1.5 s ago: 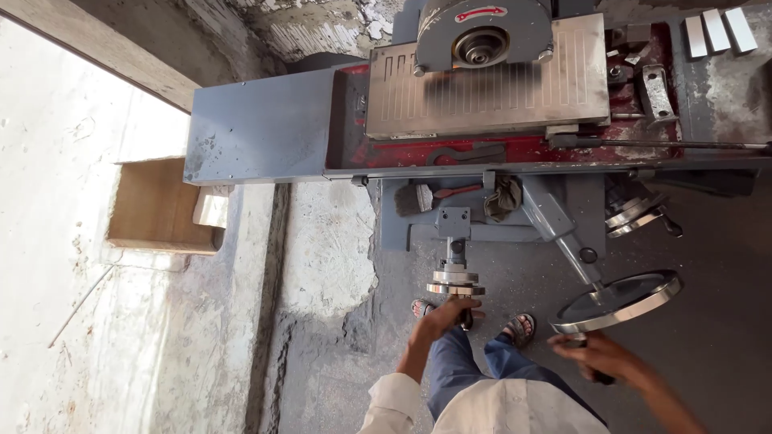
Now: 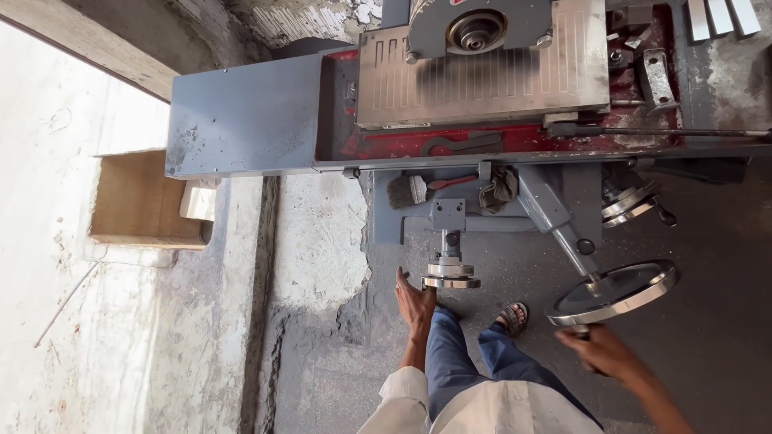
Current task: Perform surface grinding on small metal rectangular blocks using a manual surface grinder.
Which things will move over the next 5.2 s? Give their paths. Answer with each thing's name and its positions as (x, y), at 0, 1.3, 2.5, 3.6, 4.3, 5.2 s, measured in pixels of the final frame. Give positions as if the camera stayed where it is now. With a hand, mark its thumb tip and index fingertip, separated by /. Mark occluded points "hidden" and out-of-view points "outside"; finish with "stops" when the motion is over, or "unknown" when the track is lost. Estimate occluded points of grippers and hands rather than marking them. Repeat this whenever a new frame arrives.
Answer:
large chrome-rimmed handwheel: (613, 293) (617, 295) (597, 286) (595, 291) (610, 299) (599, 297)
grinder table with magnetic chuck: (482, 75) (474, 79) (477, 71) (512, 70) (470, 83) (505, 75)
left hand: (431, 284)/(401, 268) (479, 298)/(465, 296) (485, 285)/(445, 276) (427, 295)/(422, 282) (490, 291)/(450, 287) (426, 275)/(469, 290)
right hand: (570, 332)/(582, 348) (553, 321)/(562, 331) (624, 304)/(628, 312) (538, 328)/(546, 338) (535, 337)/(533, 340) (580, 304)/(588, 296)

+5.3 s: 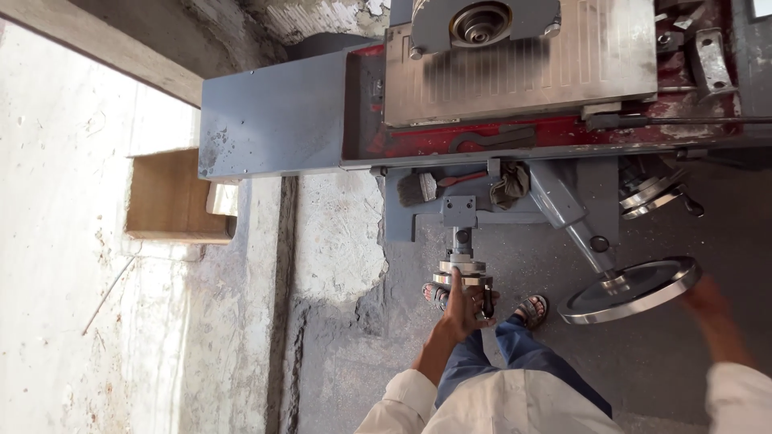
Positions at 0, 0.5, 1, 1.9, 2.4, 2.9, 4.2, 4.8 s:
large chrome-rimmed handwheel: (630, 291) (644, 293) (630, 294) (641, 301) (627, 303) (621, 299) (619, 293) (636, 300)
grinder table with magnetic chuck: (520, 63) (500, 68) (534, 64) (495, 75) (520, 78) (526, 69) (531, 66) (501, 76)
left hand: (451, 270)/(490, 286) (428, 264)/(459, 289) (458, 291)/(432, 266) (510, 287)/(467, 284) (502, 277)/(483, 285) (435, 277)/(487, 289) (442, 291)/(439, 281) (503, 303)/(445, 289)
right hand: (666, 282)/(674, 277) (563, 325)/(569, 335) (612, 308)/(614, 299) (558, 333)/(565, 347) (654, 293)/(664, 294) (616, 301)/(624, 295) (559, 329)/(568, 338) (585, 334)/(598, 350)

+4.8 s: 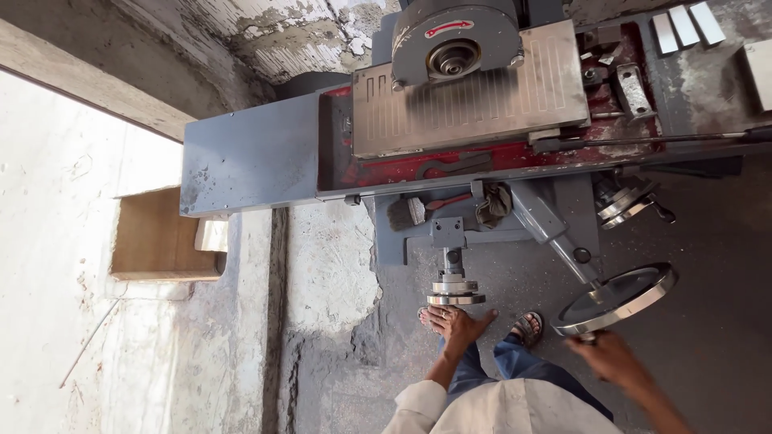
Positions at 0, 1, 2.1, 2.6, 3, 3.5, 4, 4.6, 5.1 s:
small chrome cross-feed handwheel: (456, 298) (450, 299) (448, 298) (443, 303) (443, 294) (442, 292) (440, 297) (451, 296) (446, 295)
grinder table with magnetic chuck: (469, 98) (504, 92) (471, 95) (493, 98) (466, 97) (454, 100) (491, 96) (468, 99) (462, 100)
left hand: (491, 313)/(434, 304) (412, 292)/(452, 300) (447, 314)/(418, 300) (486, 313)/(465, 300) (481, 288)/(465, 297) (413, 298)/(441, 303) (434, 308)/(430, 295) (471, 315)/(430, 300) (437, 290)/(476, 298)
right hand: (572, 338)/(585, 353) (545, 335)/(558, 351) (650, 303)/(653, 308) (550, 341)/(556, 337) (614, 326)/(617, 328) (557, 345)/(558, 352) (550, 333)/(550, 329) (608, 327)/(614, 329) (576, 332)/(593, 351)

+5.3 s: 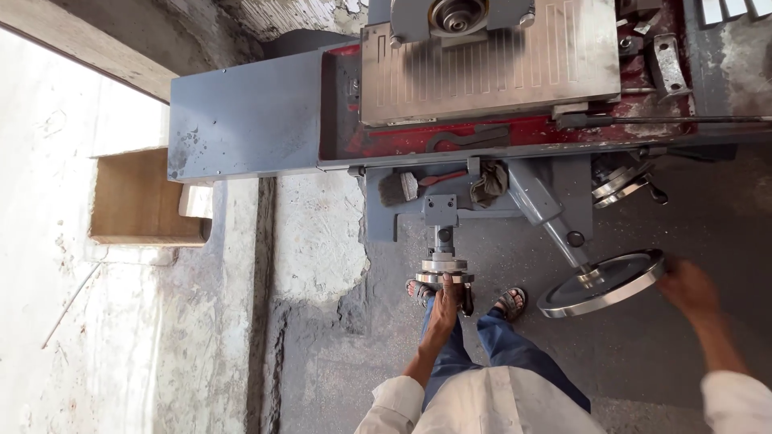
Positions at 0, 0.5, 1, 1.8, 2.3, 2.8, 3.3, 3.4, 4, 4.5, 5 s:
small chrome cross-feed handwheel: (444, 277) (441, 284) (448, 279) (439, 269) (415, 267) (371, 280) stops
large chrome-rimmed handwheel: (602, 283) (601, 291) (608, 285) (591, 266) (558, 256) (500, 275) (494, 298) stops
long black-handled chuck lever: (672, 119) (672, 119) (672, 119) (672, 119) (672, 119) (672, 119) (650, 126) (647, 130) (513, 142) (511, 136) (511, 136)
grinder table with magnetic chuck: (490, 63) (505, 66) (467, 65) (500, 47) (514, 42) (491, 88) stops
small rectangular metal block: (464, 39) (464, 39) (464, 39) (464, 39) (464, 39) (464, 39) (464, 39) (464, 39) (464, 39) (494, 24) (534, 3)
left hand: (445, 276)/(467, 293) (409, 276)/(419, 290) (482, 285)/(433, 283) (405, 260)/(425, 281) (393, 269)/(400, 276) (454, 289)/(466, 290) (642, 161)/(630, 151) (685, 143)/(663, 130) (457, 198)/(471, 197) (468, 76)/(466, 55) (488, 58)/(496, 41)
right hand: (639, 284)/(643, 288) (552, 315)/(561, 309) (543, 318)/(554, 332) (536, 309)/(548, 311) (535, 292)/(535, 293) (700, 231)/(707, 220) (730, 139)/(742, 135) (737, 135)/(749, 137) (368, 188)/(384, 179) (480, 79)/(486, 52) (526, 64)/(517, 43)

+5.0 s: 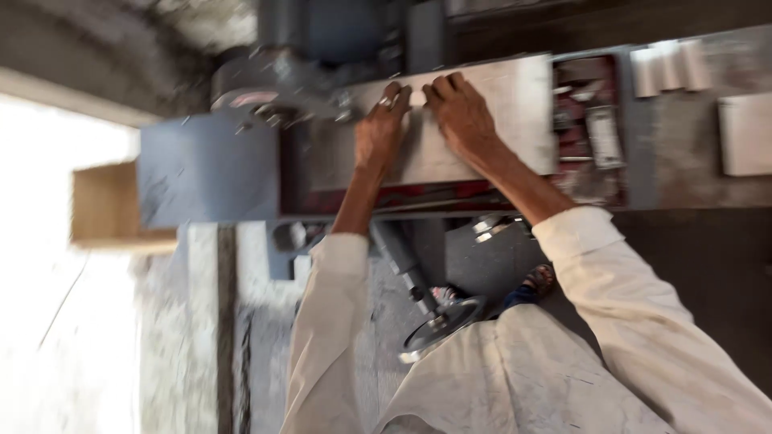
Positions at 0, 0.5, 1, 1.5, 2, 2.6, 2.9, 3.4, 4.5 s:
small rectangular metal block: (417, 98) (748, 85) (726, 58) hidden hidden hidden hidden hidden hidden
small rectangular metal block: (644, 72) (644, 72) (644, 72) (644, 72) (644, 72) (644, 72) (644, 72) (644, 72) (633, 55)
dark dirty rag: hidden hidden hidden hidden (328, 233) (461, 129) (338, 118) (348, 231) hidden
left hand: (402, 109)/(408, 91) (651, 77)/(679, 29) (651, 93)/(672, 18) (417, 221)/(410, 212) (339, 230)/(335, 235) (432, 264)/(439, 240) (350, 259)/(356, 248) (351, 240)/(354, 237) (369, 237)/(370, 232)
right hand: (443, 113)/(431, 92) (693, 82)/(711, 83) (675, 74)/(693, 64) (600, 141)/(611, 124) (375, 251)/(370, 227) (464, 130)/(466, 112) (349, 153)/(345, 146) (373, 272)/(371, 265) (620, 75)/(627, 75)

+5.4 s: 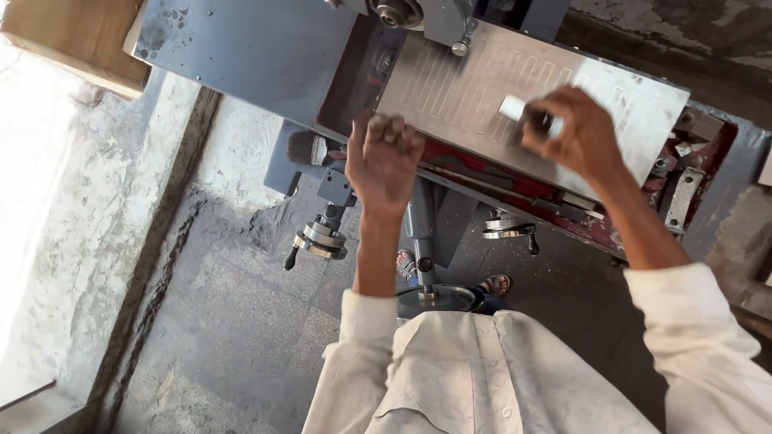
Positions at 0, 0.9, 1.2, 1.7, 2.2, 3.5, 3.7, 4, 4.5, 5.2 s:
long black-handled chuck lever: (482, 186) (482, 186) (482, 186) (476, 182) (633, 230) (630, 242) stops
small rectangular metal block: (521, 111) (510, 72) (510, 71) (515, 79) hidden hidden hidden hidden hidden hidden
left hand: (356, 129)/(385, 128) (392, 283)/(398, 284) (393, 284)/(399, 285) (409, 284)/(410, 279) (422, 290)/(420, 288) (423, 288)/(419, 290) (421, 288)/(417, 291) (420, 288)/(418, 290) (422, 291)/(419, 293) (420, 294)/(414, 301)
right hand: (519, 138)/(524, 113) (518, 91)/(523, 68) (517, 87)/(522, 65) (364, 178)/(381, 135) (707, 284)/(723, 274) (476, 225)/(523, 214) (475, 224)/(525, 211) (479, 228)/(528, 209) (487, 231)/(508, 205) (492, 233)/(515, 205)

